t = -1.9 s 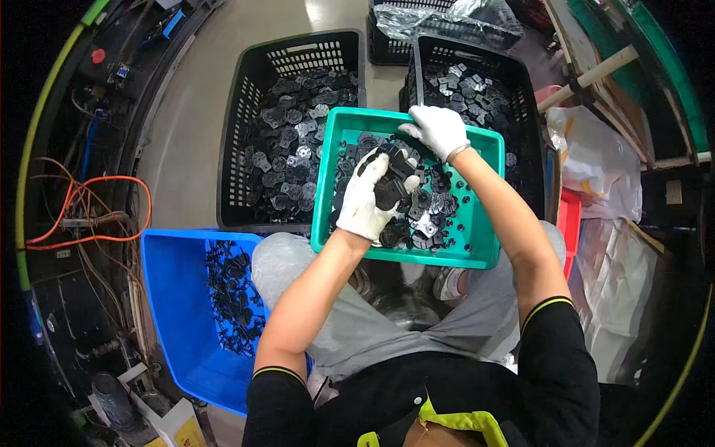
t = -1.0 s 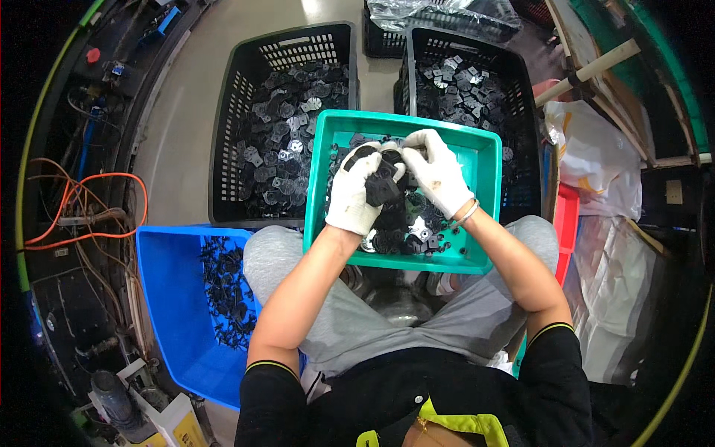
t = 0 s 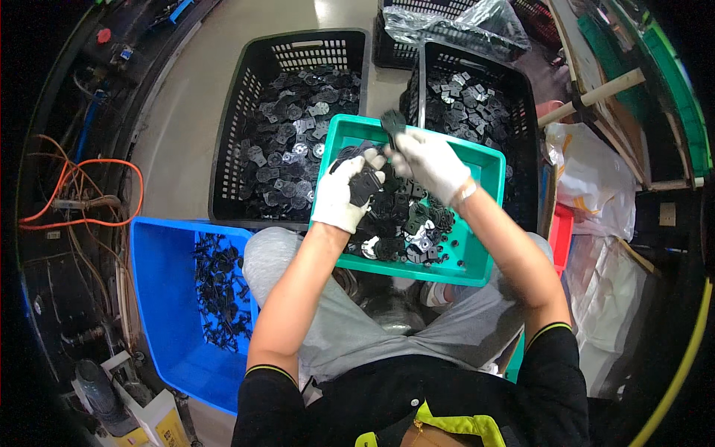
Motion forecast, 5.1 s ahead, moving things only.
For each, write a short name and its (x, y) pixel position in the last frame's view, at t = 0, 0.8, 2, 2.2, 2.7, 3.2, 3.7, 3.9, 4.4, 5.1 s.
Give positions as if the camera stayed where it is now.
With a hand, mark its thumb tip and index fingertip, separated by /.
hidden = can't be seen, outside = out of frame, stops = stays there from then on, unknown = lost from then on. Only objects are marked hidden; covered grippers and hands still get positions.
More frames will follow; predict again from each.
bunch of black plastic parts: (362, 179) (390, 200) (317, 182) (365, 175) (379, 167) (375, 161) (378, 177) (389, 189) (384, 157) (398, 150)
left hand: (359, 156)/(364, 149) (388, 164)/(399, 162) (326, 158)/(315, 153) (354, 141)/(358, 140) (363, 144)/(369, 145) (390, 163)/(382, 151) (331, 139)/(391, 142) (349, 142)/(399, 148) (395, 166)/(387, 142) (400, 170)/(388, 154)
right hand: (396, 134)/(389, 139) (402, 165)/(390, 138) (434, 146)/(431, 140) (472, 132)/(456, 131) (411, 163)/(412, 156) (406, 173)/(410, 161) (479, 121)/(465, 120) (415, 157)/(407, 146) (414, 172)/(406, 163) (411, 165)/(397, 164)

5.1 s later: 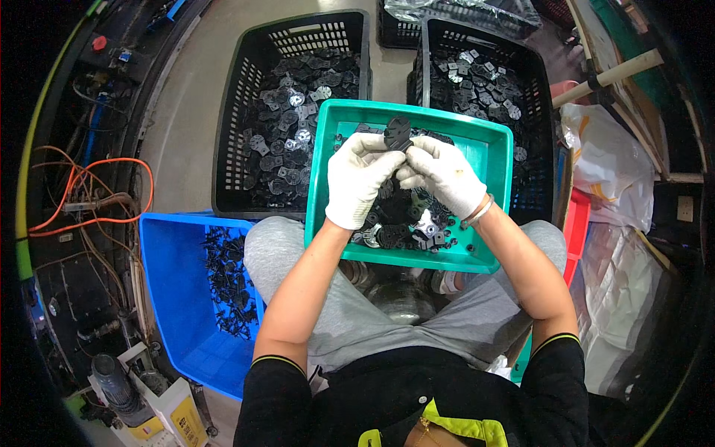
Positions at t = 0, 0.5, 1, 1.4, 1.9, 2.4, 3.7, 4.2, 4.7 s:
round black plastic part: hidden hidden hidden hidden (404, 161) (403, 134) (411, 123) (398, 144) (389, 150)
round black plastic part: hidden hidden hidden hidden hidden (375, 147) (374, 124) (373, 137) (379, 149)
left hand: (399, 156)/(387, 139) (400, 155)/(390, 144) (289, 118)/(283, 121) (390, 161)/(365, 129) (381, 159)/(365, 132) (378, 156)/(367, 136) (368, 131)/(376, 122) (378, 141)/(394, 135) (346, 123)/(396, 128)
right hand: (412, 149)/(398, 149) (406, 155)/(394, 156) (446, 122)/(432, 128) (408, 178)/(415, 156) (412, 174)/(420, 157) (415, 152)/(413, 144) (421, 138)/(411, 133) (413, 155)/(409, 138) (403, 162)/(407, 141)

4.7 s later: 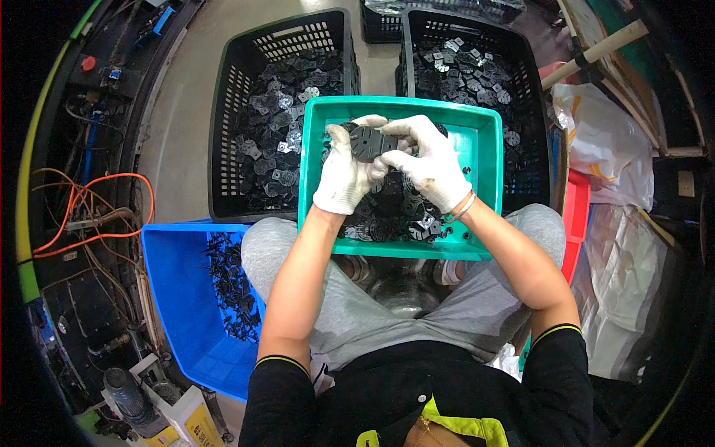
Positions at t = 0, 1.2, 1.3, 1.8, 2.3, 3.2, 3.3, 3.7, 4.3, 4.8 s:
round black plastic part: (374, 143) (375, 152) (374, 155) (376, 170) (385, 140) (337, 119) hidden hidden hidden hidden
round black plastic part: (363, 143) (372, 154) (372, 157) (372, 173) (374, 145) (335, 122) hidden hidden hidden hidden
small stack of black plastic parts: hidden hidden hidden hidden hidden hidden hidden (353, 142) (373, 140) (371, 141)
left hand: (328, 121)/(380, 121) (402, 170)/(397, 162) (399, 170)/(392, 153) (387, 161)/(383, 127) (384, 159)/(384, 139) (353, 133)/(348, 131) (294, 117)/(299, 119) (334, 128)/(333, 123) (374, 146)/(379, 139) (372, 144)/(377, 136)
right hand: (389, 154)/(391, 133) (396, 151)/(378, 139) (395, 152)/(378, 141) (392, 179)/(381, 159) (393, 153)/(390, 131) (416, 123)/(405, 123) (425, 122)/(417, 119) (408, 169)/(415, 156) (408, 143)/(415, 137) (420, 142)/(425, 125)

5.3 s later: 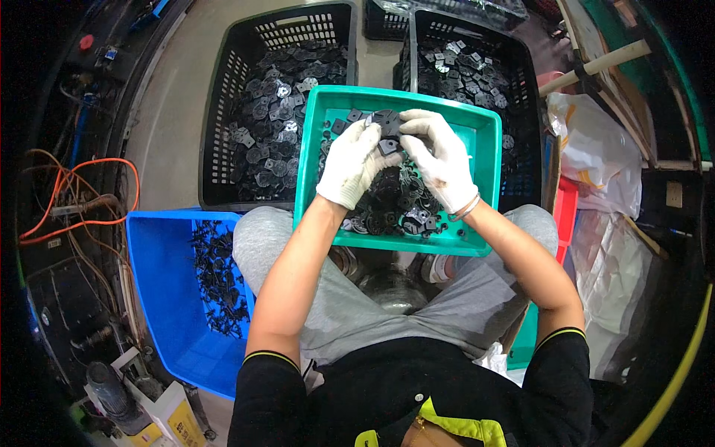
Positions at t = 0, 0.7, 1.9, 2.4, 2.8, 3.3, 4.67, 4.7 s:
small stack of black plastic parts: (383, 125) (381, 127) (340, 116) hidden hidden hidden hidden hidden
stack of black plastic parts: hidden hidden hidden hidden hidden (389, 148) (362, 150) (363, 151)
left hand: (376, 128)/(389, 118) (392, 137)/(390, 118) (346, 116)/(344, 102) (255, 106)/(255, 102) (385, 155)/(376, 136) (386, 149)/(385, 137) (349, 130)/(357, 128) (350, 131)/(357, 129)
right hand: (404, 146)/(408, 127) (404, 143)/(401, 139) (434, 118)/(440, 104) (462, 108)/(454, 103) (414, 151)/(418, 139) (405, 154)/(405, 144) (395, 140)/(406, 130) (397, 138)/(406, 130)

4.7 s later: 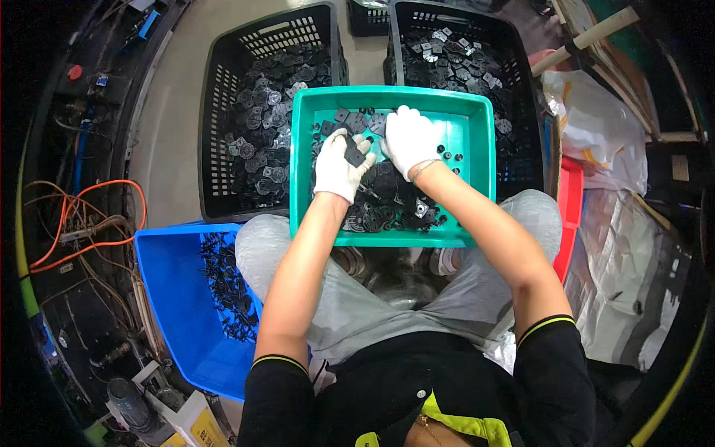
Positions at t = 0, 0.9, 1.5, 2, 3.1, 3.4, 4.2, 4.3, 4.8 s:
stack of black plastic parts: (353, 151) (350, 165) (327, 218) (340, 223) (356, 214) (349, 211) (355, 218) (358, 215) (361, 221)
left hand: (337, 133)/(345, 130) (356, 155)/(348, 140) (320, 199)/(316, 188) (334, 200)/(338, 193) (323, 194)/(359, 187) (310, 194)/(354, 186) (342, 233)/(359, 186) (344, 242)/(353, 182) (367, 244)/(360, 183)
right hand: (386, 135)/(394, 125) (370, 188)/(378, 173) (419, 255)/(421, 252) (349, 151)/(361, 140) (354, 139)/(352, 130) (365, 182)/(354, 170) (363, 236)/(365, 197) (369, 231)/(369, 195) (372, 233)/(378, 196)

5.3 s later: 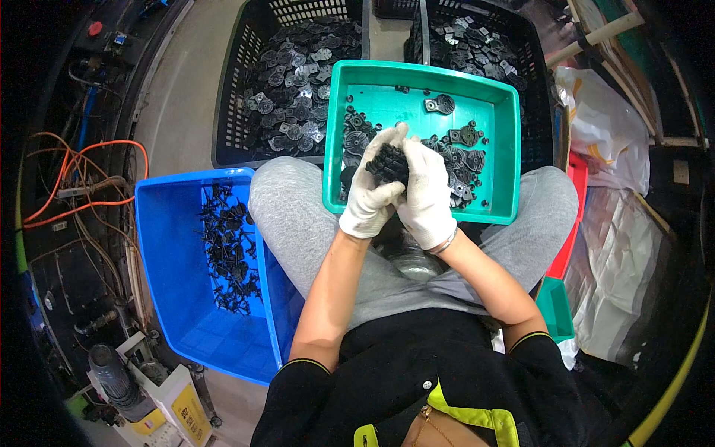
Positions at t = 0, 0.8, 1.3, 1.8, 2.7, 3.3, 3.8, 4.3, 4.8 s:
stack of black plastic parts: (389, 165) (389, 170) (397, 167) (433, 143) (444, 99) (440, 107) (426, 97) stops
thin dark trimming knife: hidden hidden hidden hidden hidden (482, 81) (455, 91) (457, 96) (450, 100)
left hand: (404, 189)/(393, 128) (396, 188)/(392, 127) (402, 183)/(404, 135) (437, 138)/(434, 121) (452, 95)/(450, 92) (450, 103)/(448, 96) (441, 86)/(441, 88) (456, 99)/(454, 98) (452, 104)/(449, 97)
right hand: (397, 182)/(407, 140) (398, 190)/(396, 148) (410, 185)/(409, 153) (536, 109)/(543, 98) (604, 60)/(606, 53) (501, 89)/(488, 94) (461, 96)/(452, 102) (469, 92)/(464, 118) (468, 97)/(462, 107)

